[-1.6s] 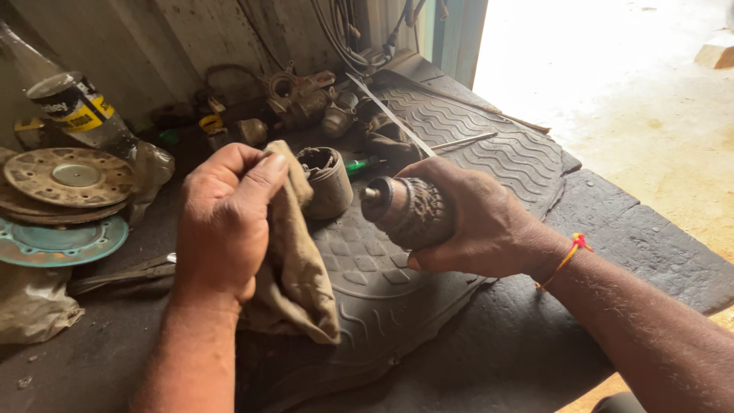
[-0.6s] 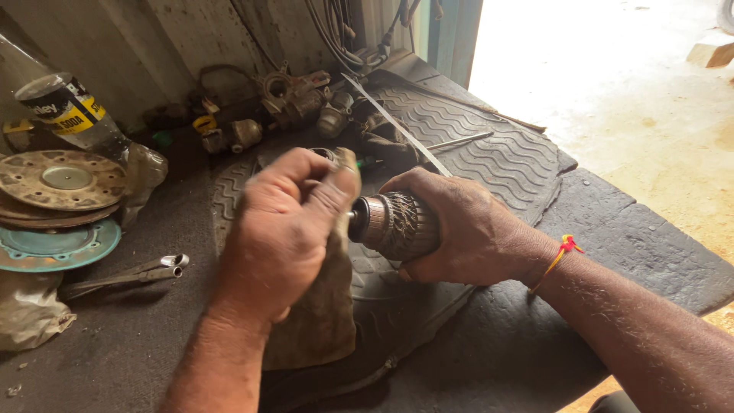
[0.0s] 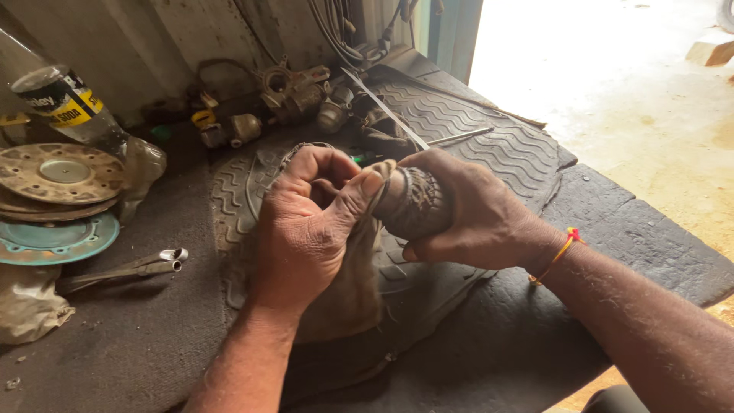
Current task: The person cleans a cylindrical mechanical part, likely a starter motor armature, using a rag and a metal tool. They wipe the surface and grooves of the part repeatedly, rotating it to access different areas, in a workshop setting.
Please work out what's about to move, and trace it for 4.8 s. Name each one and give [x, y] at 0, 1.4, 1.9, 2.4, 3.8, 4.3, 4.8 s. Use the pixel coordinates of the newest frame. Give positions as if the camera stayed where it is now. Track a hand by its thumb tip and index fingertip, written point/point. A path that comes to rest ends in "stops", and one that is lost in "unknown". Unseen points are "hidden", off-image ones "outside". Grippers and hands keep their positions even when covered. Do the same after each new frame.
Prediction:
ribbed cylindrical motor armature: [411, 203] [443, 181] [440, 183] [434, 179] [436, 170] [414, 173] [402, 172]
dirty khaki rag: [350, 275] [382, 235] [383, 231] [380, 227] [392, 214] [401, 244] [414, 246]
left hand: [376, 179]/[367, 174] [462, 112]/[451, 108] [455, 113]/[442, 108] [438, 112]/[424, 109] [402, 85]/[405, 99] [410, 204]/[392, 170] [439, 194]/[407, 157]
right hand: [409, 256]/[397, 171] [435, 219]/[424, 140] [420, 229]/[433, 107] [424, 231]/[446, 105] [419, 231]/[423, 127] [411, 229]/[411, 140] [406, 222]/[405, 131]

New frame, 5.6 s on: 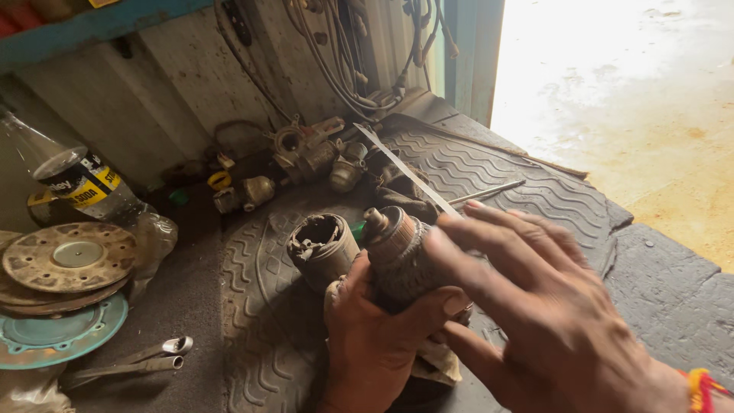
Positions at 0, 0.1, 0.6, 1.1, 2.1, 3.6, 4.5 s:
ribbed cylindrical motor armature: [404, 258] [407, 260] [417, 262] [415, 258] [409, 265] [453, 241] [449, 236]
dirty khaki rag: [436, 361] [435, 364] [437, 365] [440, 364] [443, 370] [650, 398] [615, 344]
left hand: [455, 298]/[433, 250] [451, 298]/[429, 252] [468, 307]/[433, 265] [471, 301]/[433, 261] [470, 298]/[429, 268] [521, 276]/[438, 228] [508, 275]/[447, 230]
right hand: [440, 333]/[431, 258] [444, 325]/[436, 292] [509, 268]/[474, 253] [475, 288]/[453, 243] [479, 381]/[472, 353] [535, 249]/[512, 237] [537, 188]/[513, 194]

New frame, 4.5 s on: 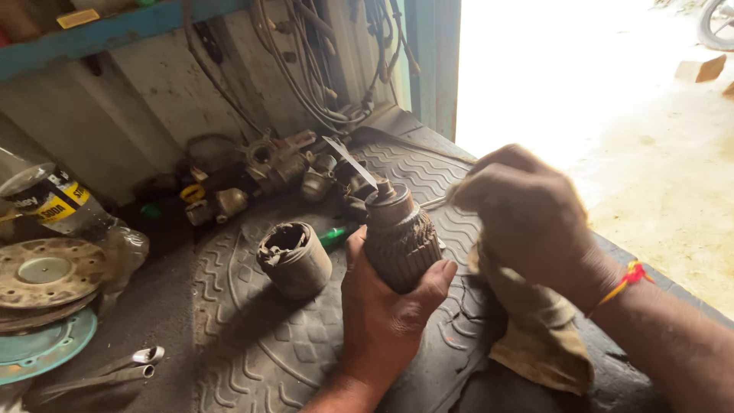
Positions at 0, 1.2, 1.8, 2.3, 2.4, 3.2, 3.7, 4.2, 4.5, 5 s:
ribbed cylindrical motor armature: [401, 236] [395, 231] [403, 238] [382, 245] [393, 269] [387, 281] [387, 280] [387, 280] [383, 281] [389, 281]
dirty khaki rag: [533, 321] [535, 366] [526, 324] [530, 316] [530, 316] [528, 306] [535, 342] [533, 335] [535, 357] [534, 355]
left hand: [450, 268]/[401, 232] [457, 270]/[398, 219] [442, 273]/[407, 229] [405, 269]/[397, 242] [413, 294]/[397, 255] [401, 324]/[378, 260] [399, 325]/[373, 260] stops
right hand: [470, 192]/[451, 197] [456, 249]/[429, 249] [489, 189]/[478, 177] [471, 186]/[466, 177] [470, 182]/[473, 171] [491, 164]/[493, 172] [450, 224]/[441, 213] [448, 219]/[431, 219] [434, 254]/[418, 255] [441, 253]/[418, 253]

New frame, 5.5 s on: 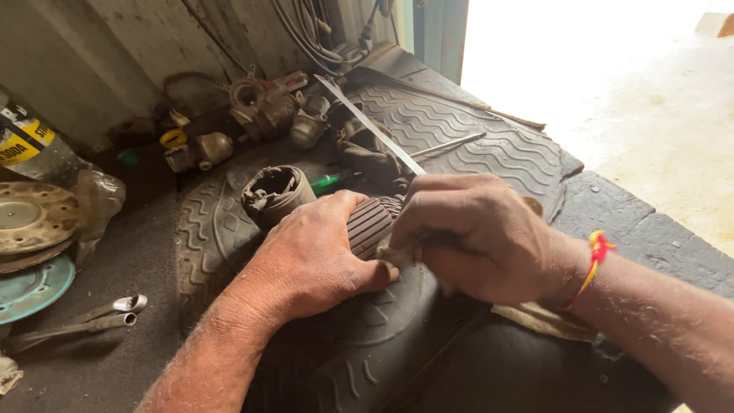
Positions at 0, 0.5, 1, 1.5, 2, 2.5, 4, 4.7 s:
ribbed cylindrical motor armature: [369, 225] [382, 224] [386, 234] [381, 220] [369, 221] [372, 218] [376, 215] [364, 207]
dirty khaki rag: [537, 317] [532, 274] [526, 259] [525, 262] [539, 299] [531, 307] [523, 313] [374, 242]
left hand: [395, 274]/[364, 205] [391, 272]/[361, 200] [389, 261]/[376, 207] [388, 272]/[361, 187] [383, 269]/[360, 187] [381, 266]/[356, 191] [389, 272]/[355, 180] [388, 269]/[353, 187]
right hand: [434, 227]/[414, 221] [466, 151]/[457, 146] [480, 137]/[466, 129] [457, 142]/[452, 127] [435, 200]/[421, 206] [417, 191]/[410, 190] [416, 219]/[405, 181] [418, 234]/[405, 224]

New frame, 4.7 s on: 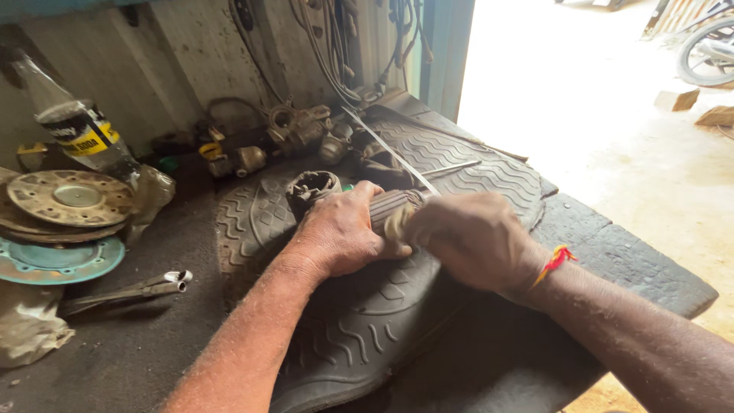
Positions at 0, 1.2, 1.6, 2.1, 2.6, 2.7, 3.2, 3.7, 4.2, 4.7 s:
ribbed cylindrical motor armature: [388, 208] [397, 216] [383, 214] [388, 216] [405, 219] [409, 222] [398, 216] [387, 216] [394, 212] [381, 212]
dirty khaki rag: [399, 229] [507, 273] [410, 201] [511, 292] [490, 263] [494, 265] [499, 277] [501, 299] [474, 251] [481, 293]
left hand: [405, 255]/[378, 194] [416, 258]/[374, 191] [410, 248]/[372, 194] [410, 248]/[372, 196] [421, 252]/[385, 211] [422, 252]/[390, 218] [417, 251]/[373, 198] [418, 256]/[373, 196] [410, 241]/[376, 206] [418, 250]/[369, 200]
right hand: [433, 225]/[424, 216] [461, 176]/[457, 163] [431, 216]/[422, 208] [432, 211]/[424, 209] [470, 163]/[470, 146] [467, 161]/[464, 146] [443, 193]/[438, 180] [428, 219]/[419, 202] [464, 165]/[459, 151] [431, 210]/[417, 201]

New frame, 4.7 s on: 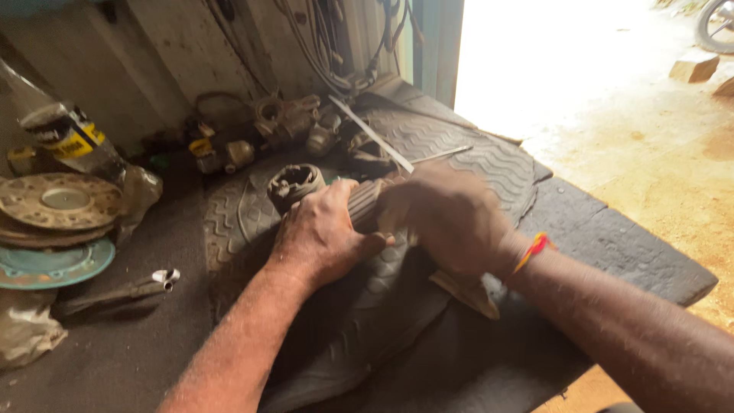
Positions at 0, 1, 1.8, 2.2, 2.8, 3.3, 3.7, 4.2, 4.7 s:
ribbed cylindrical motor armature: [364, 204] [381, 206] [377, 205] [379, 203] [374, 207] [372, 207] [373, 209] [361, 209] [354, 208]
dirty khaki rag: [462, 287] [459, 231] [442, 249] [447, 230] [445, 251] [447, 282] [458, 216] [439, 276] [438, 278]
left hand: [401, 242]/[352, 192] [395, 240]/[359, 195] [395, 238]/[354, 197] [394, 240]/[354, 188] [398, 238]/[350, 179] [395, 240]/[354, 189] [385, 241]/[362, 200] [383, 231]/[362, 203] [382, 231]/[360, 200]
right hand: [409, 202]/[395, 193] [463, 135]/[464, 108] [407, 192]/[391, 162] [449, 153]/[441, 121] [419, 185]/[410, 162] [407, 209]/[394, 192] [481, 119]/[478, 97] [406, 202]/[392, 184] [420, 204]/[397, 194]

